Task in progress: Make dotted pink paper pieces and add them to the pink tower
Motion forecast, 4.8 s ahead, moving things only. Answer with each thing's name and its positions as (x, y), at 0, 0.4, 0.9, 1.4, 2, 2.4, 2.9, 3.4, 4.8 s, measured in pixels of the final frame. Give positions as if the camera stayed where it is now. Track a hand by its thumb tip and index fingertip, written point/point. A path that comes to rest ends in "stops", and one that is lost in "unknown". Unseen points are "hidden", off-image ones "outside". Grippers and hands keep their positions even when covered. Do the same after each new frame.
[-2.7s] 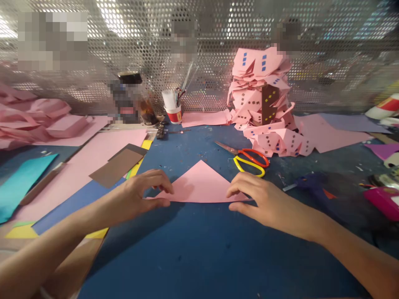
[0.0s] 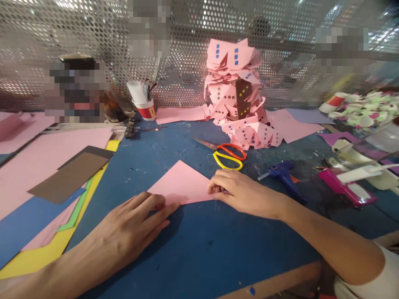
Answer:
left hand: (162, 221)/(177, 207) (166, 223)/(180, 207) (167, 222)/(182, 205) (170, 221)/(185, 205) (172, 222)/(187, 204) (170, 223)/(186, 204) (163, 221)/(176, 207) (153, 212)/(162, 215) (127, 206)/(130, 209)
right hand: (216, 192)/(213, 196) (204, 207)/(192, 202) (201, 214)/(190, 203) (202, 206)/(198, 203) (210, 195)/(208, 198) (219, 194)/(217, 196) (228, 191)/(226, 194) stops

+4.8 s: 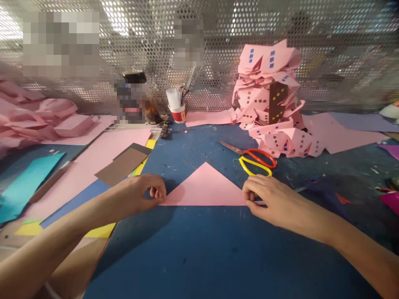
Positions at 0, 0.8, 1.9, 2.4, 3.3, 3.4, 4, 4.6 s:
left hand: (161, 198)/(163, 201) (168, 199)/(167, 201) (181, 201)/(184, 207) (180, 201)/(184, 205) (181, 202)/(180, 206) (183, 200)/(181, 205) (181, 200)/(176, 201) (172, 198)/(167, 201)
right hand: (254, 200)/(253, 203) (254, 200)/(252, 203) (250, 198)/(247, 200) (235, 201)/(237, 206) (234, 203)/(240, 208) (234, 201)/(241, 205) (239, 199)/(244, 201) (241, 199)/(246, 202)

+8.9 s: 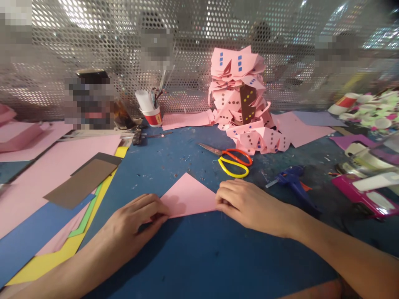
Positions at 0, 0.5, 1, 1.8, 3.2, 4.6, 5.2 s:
left hand: (163, 217)/(168, 217) (164, 211)/(164, 214) (159, 222)/(172, 217) (160, 222)/(167, 219) (161, 229)/(179, 217) (168, 227)/(179, 216) (179, 209)/(177, 212)
right hand: (219, 205)/(224, 209) (219, 203)/(224, 205) (220, 210)/(218, 211) (217, 211)/(218, 213) (218, 215)/(205, 214) (211, 216)/(204, 214) (202, 208)/(203, 208)

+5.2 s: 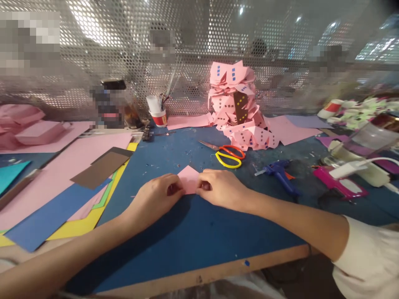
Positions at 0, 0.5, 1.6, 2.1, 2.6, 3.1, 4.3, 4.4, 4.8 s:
left hand: (181, 189)/(179, 193) (182, 190)/(183, 190) (174, 192)/(177, 192) stops
right hand: (200, 190)/(201, 190) (199, 189)/(199, 189) (212, 189)/(211, 189) (219, 189)/(218, 189) (236, 186)/(234, 188) (224, 189)/(222, 189) (243, 185)/(241, 188) (246, 185)/(243, 187) (213, 187)/(212, 190)

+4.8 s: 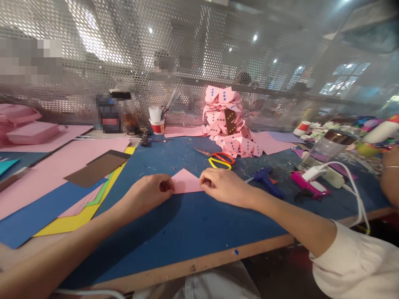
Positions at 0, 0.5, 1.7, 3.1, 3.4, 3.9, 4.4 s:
left hand: (169, 190)/(171, 192) (172, 190)/(171, 192) (165, 192)/(166, 193) (157, 192)/(157, 194) (156, 193)/(156, 194) (156, 193)/(155, 194) (148, 193)/(148, 195)

